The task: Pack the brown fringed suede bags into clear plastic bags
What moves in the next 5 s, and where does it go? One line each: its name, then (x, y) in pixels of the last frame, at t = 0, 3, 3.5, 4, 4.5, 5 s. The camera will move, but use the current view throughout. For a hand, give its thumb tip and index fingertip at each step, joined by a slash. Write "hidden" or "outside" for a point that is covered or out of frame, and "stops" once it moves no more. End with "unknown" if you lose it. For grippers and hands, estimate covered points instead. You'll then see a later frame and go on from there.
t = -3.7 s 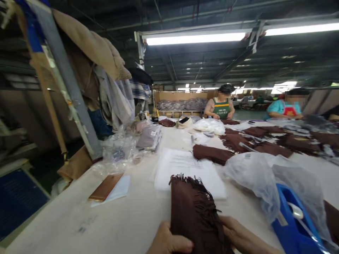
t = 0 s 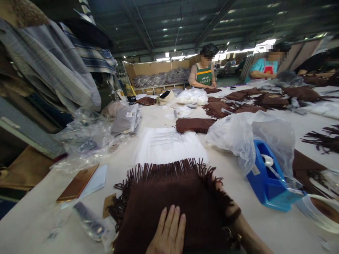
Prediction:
brown fringed suede bag: (172, 212) (163, 202) (162, 202) (168, 204) (171, 203) (166, 206)
left hand: (177, 233)/(184, 218) (110, 234)/outside (114, 209)/(133, 201) (149, 212)/(149, 192) (178, 220)/(166, 200) (120, 191)/(122, 197)

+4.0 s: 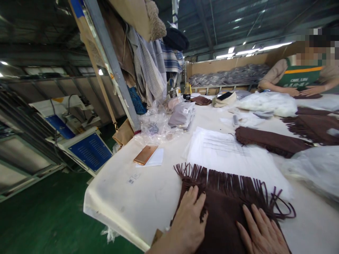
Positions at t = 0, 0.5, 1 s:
left hand: (204, 210)/(204, 191) (237, 241)/(222, 209) (180, 175)/(179, 181)

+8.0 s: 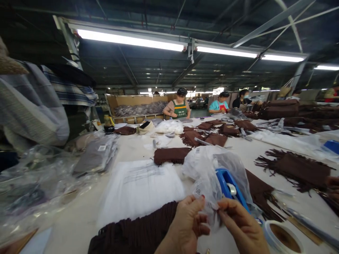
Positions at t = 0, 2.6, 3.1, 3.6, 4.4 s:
brown fringed suede bag: (139, 236) (139, 236) (139, 236) (139, 236) outside
small clear plastic bag: (209, 205) (135, 246) outside outside (138, 249)
left hand: (206, 197)/(205, 200) outside/(132, 249) unknown

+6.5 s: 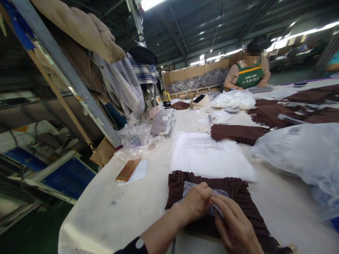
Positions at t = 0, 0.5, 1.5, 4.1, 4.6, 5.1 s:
brown fringed suede bag: (212, 208) (211, 209) (209, 208) hidden (205, 189) (205, 191)
small clear plastic bag: (204, 192) (200, 197) (198, 198) (201, 174) stops
large clear plastic bag with printed text: (209, 157) (209, 157) (209, 157) (209, 157) (206, 150) (206, 152)
left hand: (208, 198)/(211, 198) outside/(155, 239) (187, 198)/(195, 200) unknown
right hand: (217, 213)/(210, 200) (206, 225)/(198, 199) (208, 216)/(200, 198) (205, 175)/(197, 168) (200, 169)/(196, 165) (200, 167)/(205, 164)

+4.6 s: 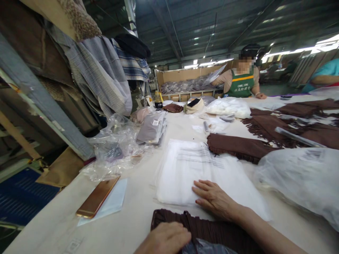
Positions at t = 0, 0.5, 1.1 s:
left hand: (185, 251)/(192, 237) (189, 197)/(189, 193) (188, 192)/(182, 193)
right hand: (196, 201)/(191, 192) (196, 194)/(202, 190) (196, 194)/(205, 190)

